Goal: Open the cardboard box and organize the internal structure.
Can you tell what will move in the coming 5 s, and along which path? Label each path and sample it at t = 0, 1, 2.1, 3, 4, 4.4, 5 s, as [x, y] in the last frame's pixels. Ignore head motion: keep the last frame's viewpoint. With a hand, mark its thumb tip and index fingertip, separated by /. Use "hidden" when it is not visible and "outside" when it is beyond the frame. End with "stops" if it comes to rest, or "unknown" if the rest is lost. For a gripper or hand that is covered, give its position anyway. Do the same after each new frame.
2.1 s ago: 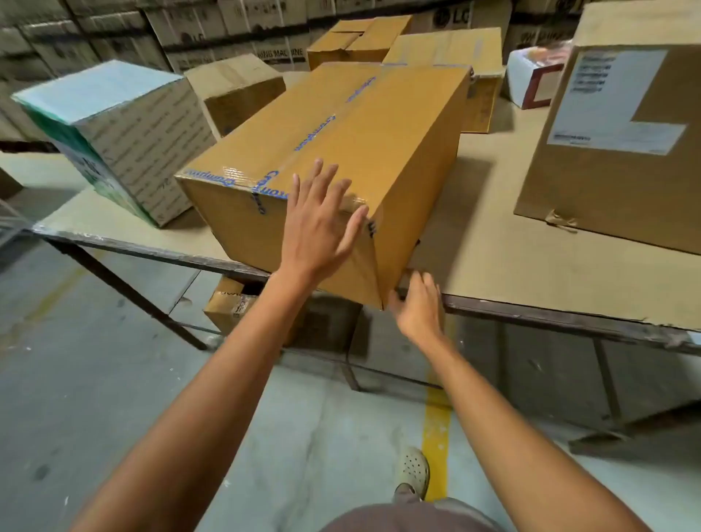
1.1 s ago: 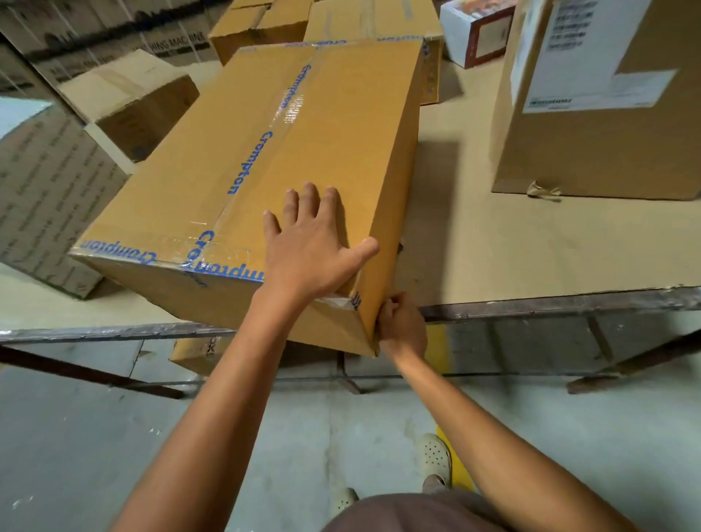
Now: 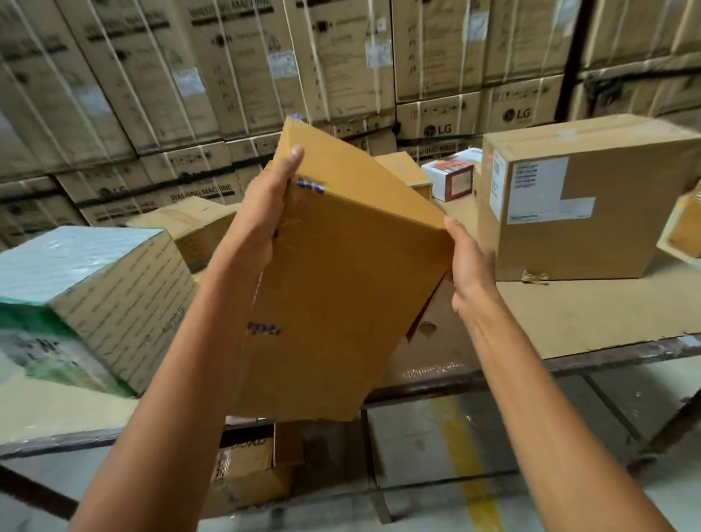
large yellow-brown cardboard box: [340, 269] [345, 273] [364, 282] [357, 278] [365, 287] [362, 312] [357, 304]
left hand: [303, 148]/[319, 172] [229, 295]/[237, 304] [365, 297]/[342, 270] [151, 308]/[158, 306] [319, 286]/[307, 285] [312, 320]/[300, 305] [316, 256]/[312, 231]
right hand: [446, 215]/[440, 237] [334, 177]/[337, 186] [373, 245]/[376, 239] [345, 285]/[372, 257] [350, 291]/[376, 261] [340, 326]/[370, 291] [372, 252]/[380, 224]

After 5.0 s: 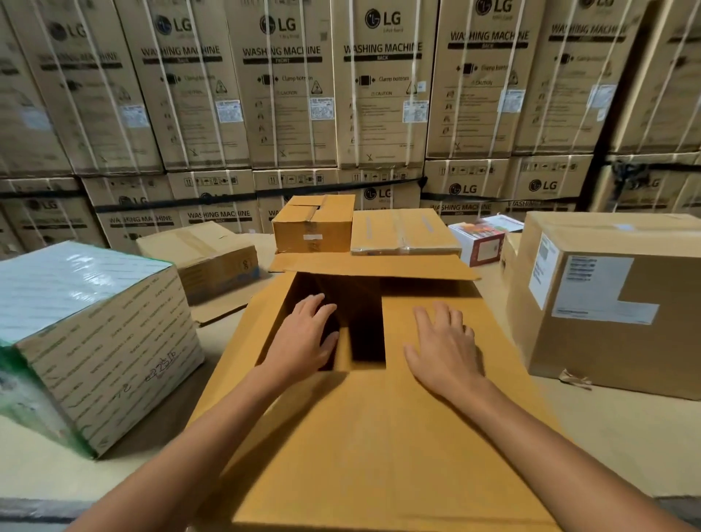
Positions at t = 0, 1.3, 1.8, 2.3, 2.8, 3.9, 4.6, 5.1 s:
large yellow-brown cardboard box: [378, 400] [379, 320] [370, 302] [369, 306] [371, 367] [352, 401] [360, 391] [357, 391]
left hand: [336, 331]/[335, 300] [324, 283]/[310, 280] [321, 264]/[309, 265] [319, 257]/[306, 246] [302, 318]/[290, 302] [236, 366]/[237, 341] [273, 362]/[268, 357] [309, 355]/[299, 353]
right hand: [404, 339]/[416, 305] [410, 258]/[428, 274] [404, 246]/[424, 260] [408, 240]/[419, 246] [419, 296]/[432, 288] [404, 293]/[408, 298] [467, 361]/[494, 347] [438, 361]/[452, 340]

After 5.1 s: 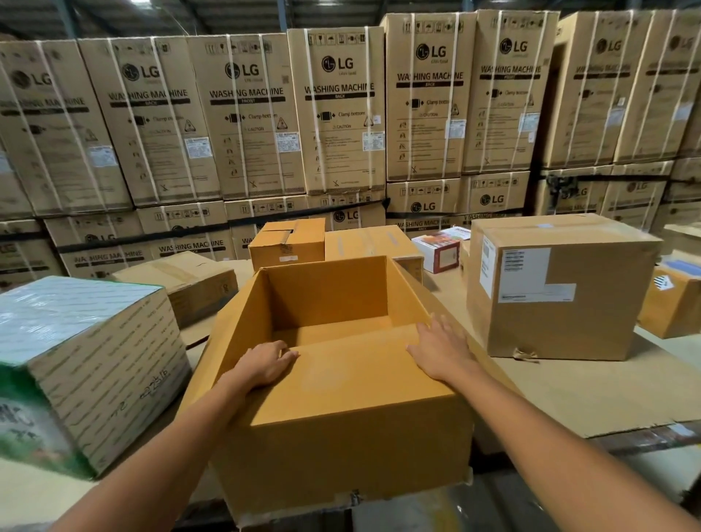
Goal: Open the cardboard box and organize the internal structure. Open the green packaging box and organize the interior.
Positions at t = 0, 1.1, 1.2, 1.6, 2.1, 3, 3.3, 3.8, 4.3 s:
large yellow-brown cardboard box: [342, 373] [346, 366] [344, 369] [340, 350] [342, 357] [353, 344] [358, 356] [350, 350] [350, 350]
left hand: [297, 350]/[287, 351] [279, 321]/[261, 287] [275, 340]/[255, 308] [285, 525]/outside outside/[298, 505] [310, 432]/[301, 392] [313, 444]/[301, 395] outside outside
right hand: [406, 341]/[417, 324] [336, 326]/[355, 282] [344, 333]/[360, 297] outside/[381, 529] outside/[368, 513] [405, 405]/[409, 388] [411, 435]/[422, 386] outside outside

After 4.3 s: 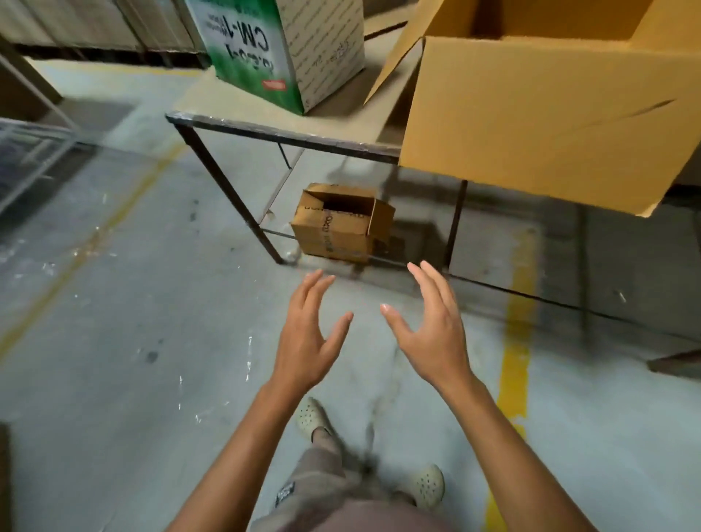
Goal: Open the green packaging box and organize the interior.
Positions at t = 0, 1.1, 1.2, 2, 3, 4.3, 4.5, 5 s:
green and white CM-1 tape box: [283, 46] [283, 46] [283, 46] [271, 17] [240, 6] [286, 42] [290, 48] [259, 20]
left hand: [350, 313]/[333, 278] [193, 139]/[183, 123] [189, 108]/[182, 93] outside outside outside outside outside
right hand: [384, 304]/[408, 265] [211, 141]/[235, 123] [210, 110]/[233, 91] outside outside outside outside outside

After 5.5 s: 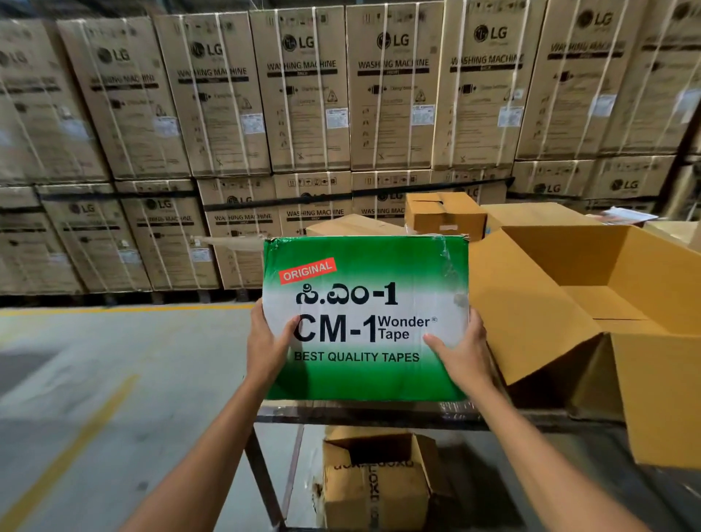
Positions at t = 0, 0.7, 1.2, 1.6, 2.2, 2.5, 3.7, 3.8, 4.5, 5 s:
green and white CM-1 tape box: [367, 318] [357, 322] [358, 319] [353, 301] [353, 316] [356, 325] [366, 308] [363, 308] [369, 313] [362, 313]
left hand: [298, 317]/[271, 299] [274, 279]/[257, 265] [325, 263]/[317, 264] [332, 213]/[314, 218] [308, 289]/[311, 285] [305, 331]/[311, 309] [338, 281]/[325, 288] [337, 282]/[323, 290] [341, 289]/[324, 303] [331, 290]/[340, 244]
right hand: [426, 340]/[471, 310] [414, 271]/[440, 249] [360, 260]/[376, 256] [362, 227]/[383, 217] [359, 282]/[366, 276] [362, 354]/[359, 341] [392, 252]/[390, 254] [413, 216]/[405, 227] [472, 286]/[472, 298] [405, 293]/[406, 244]

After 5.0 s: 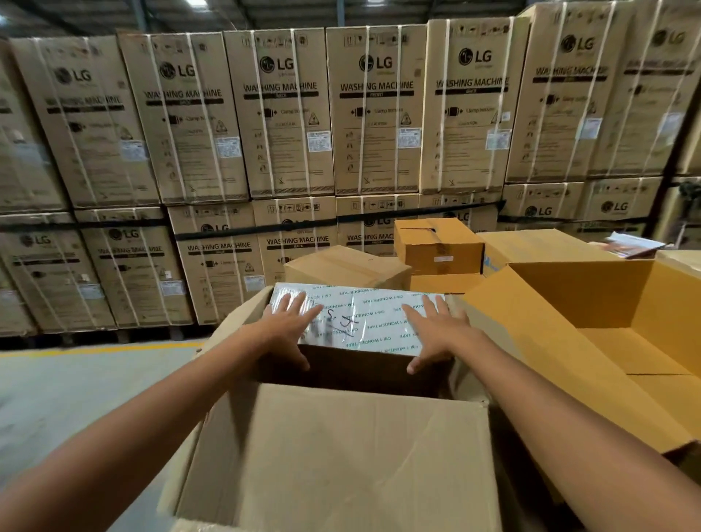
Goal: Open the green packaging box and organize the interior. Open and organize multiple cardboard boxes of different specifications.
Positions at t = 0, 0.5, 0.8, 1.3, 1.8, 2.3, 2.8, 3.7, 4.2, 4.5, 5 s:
green and white CM-1 tape box: [350, 406] [339, 377] [344, 347] [347, 348] [346, 358] [353, 373] [377, 377] [390, 362] stops
left hand: [308, 367]/[320, 301] [302, 320]/[320, 286] [305, 242]/[301, 244] [320, 269]/[312, 287] [316, 267]/[305, 283] [296, 307]/[288, 290] [304, 363]/[291, 351] outside/[98, 499] outside outside outside
right hand: [407, 370]/[405, 300] [422, 349]/[397, 291] [419, 254]/[412, 243] [405, 285]/[413, 301] [393, 299]/[414, 302] [418, 300]/[437, 303] [446, 334]/[447, 340] outside/[254, 491] outside outside [26, 473]/[70, 437]

